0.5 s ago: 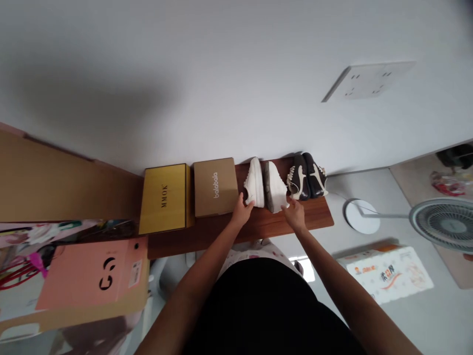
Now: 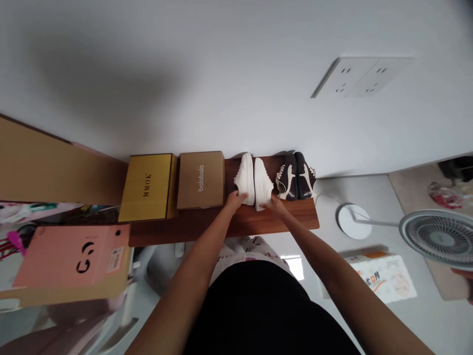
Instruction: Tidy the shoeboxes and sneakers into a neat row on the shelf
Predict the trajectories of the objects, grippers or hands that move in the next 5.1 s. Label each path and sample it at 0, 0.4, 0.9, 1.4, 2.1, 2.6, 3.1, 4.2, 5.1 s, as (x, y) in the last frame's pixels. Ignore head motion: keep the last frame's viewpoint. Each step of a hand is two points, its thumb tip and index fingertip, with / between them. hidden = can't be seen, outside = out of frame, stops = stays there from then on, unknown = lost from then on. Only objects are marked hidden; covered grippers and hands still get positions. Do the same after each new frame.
white sneaker: (262, 183) (264, 179) (261, 174) (259, 175) (259, 179) stops
brown shoebox: (201, 179) (201, 179) (201, 179) (201, 179) (201, 179) (201, 179) (201, 179) (201, 179) (211, 179)
left hand: (248, 195)/(244, 195) (249, 195)/(245, 195) (249, 195)/(248, 192) (249, 195)/(249, 193) (286, 202)/(283, 193) (290, 198)/(289, 194) (288, 194)/(288, 192) (237, 219)/(237, 225) (155, 228)/(163, 225)
right hand: (260, 204)/(262, 200) (260, 201)/(267, 200) (256, 199)/(258, 196) (255, 197)/(256, 196) (307, 192)/(312, 189) (301, 195)/(306, 194) (299, 194)/(301, 192) (259, 229)/(259, 227) (196, 216)/(200, 210)

